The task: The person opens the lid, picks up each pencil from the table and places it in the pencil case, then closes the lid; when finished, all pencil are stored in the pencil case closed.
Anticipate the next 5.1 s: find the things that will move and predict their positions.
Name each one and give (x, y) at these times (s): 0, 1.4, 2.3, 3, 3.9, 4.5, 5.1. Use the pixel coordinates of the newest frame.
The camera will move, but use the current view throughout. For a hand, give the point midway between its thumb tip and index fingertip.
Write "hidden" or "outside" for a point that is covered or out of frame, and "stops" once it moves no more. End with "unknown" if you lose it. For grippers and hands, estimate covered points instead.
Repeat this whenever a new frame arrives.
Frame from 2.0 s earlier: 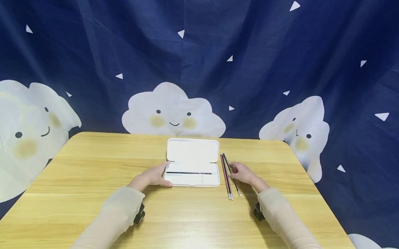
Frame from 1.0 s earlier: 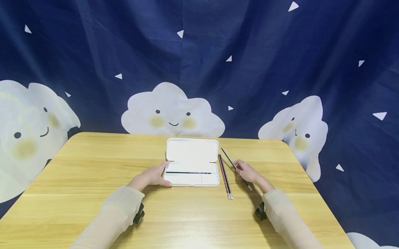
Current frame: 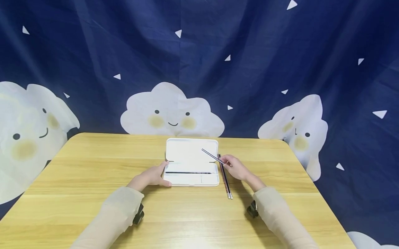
dark blue pencil: (222, 162) (193, 169) (190, 170) stops
right hand: (221, 164) (194, 170) (190, 170) (190, 170) (205, 167) (216, 167) (222, 171)

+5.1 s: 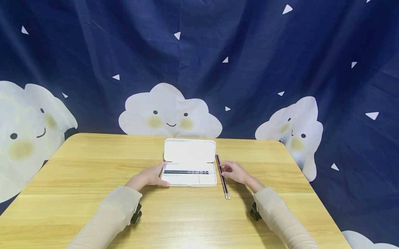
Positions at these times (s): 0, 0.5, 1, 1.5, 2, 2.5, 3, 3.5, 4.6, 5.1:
dark green pencil: (224, 176) (224, 176) (224, 176) (228, 175) (230, 175) (233, 167) (231, 157) (218, 161) (195, 168) (191, 168)
right hand: (220, 171) (220, 171) (222, 171) (224, 169) (226, 171) (229, 164) (225, 154) (212, 160) (193, 169) (189, 170)

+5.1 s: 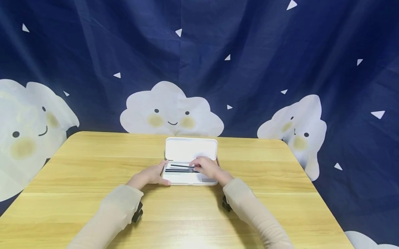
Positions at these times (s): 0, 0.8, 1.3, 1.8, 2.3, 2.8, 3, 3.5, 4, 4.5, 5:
red pencil: (218, 162) (218, 162) (218, 162) (218, 162) (218, 162) (218, 162) (218, 162) (218, 162) (223, 176) (226, 176) (228, 174)
right hand: (190, 168) (187, 168) (186, 169) (187, 168) (193, 167) (202, 166) (207, 166) (217, 168) (219, 170) (220, 172) (224, 173)

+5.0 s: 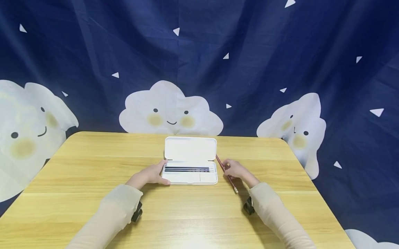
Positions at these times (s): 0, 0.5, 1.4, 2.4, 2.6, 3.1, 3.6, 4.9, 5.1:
red pencil: (227, 174) (230, 164) (216, 156) (192, 163) (191, 163) stops
right hand: (223, 172) (227, 163) (214, 157) (196, 164) (194, 165) (190, 165) (188, 166) (192, 164) (195, 163)

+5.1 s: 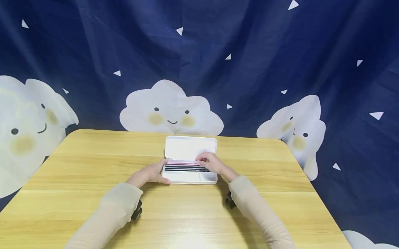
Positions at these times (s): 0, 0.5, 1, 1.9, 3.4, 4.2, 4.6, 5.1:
white pencil case: (191, 160) (191, 160) (190, 161) (191, 162) (190, 170) stops
right hand: (196, 163) (205, 159) (214, 151) (215, 147) (214, 154) (212, 167) stops

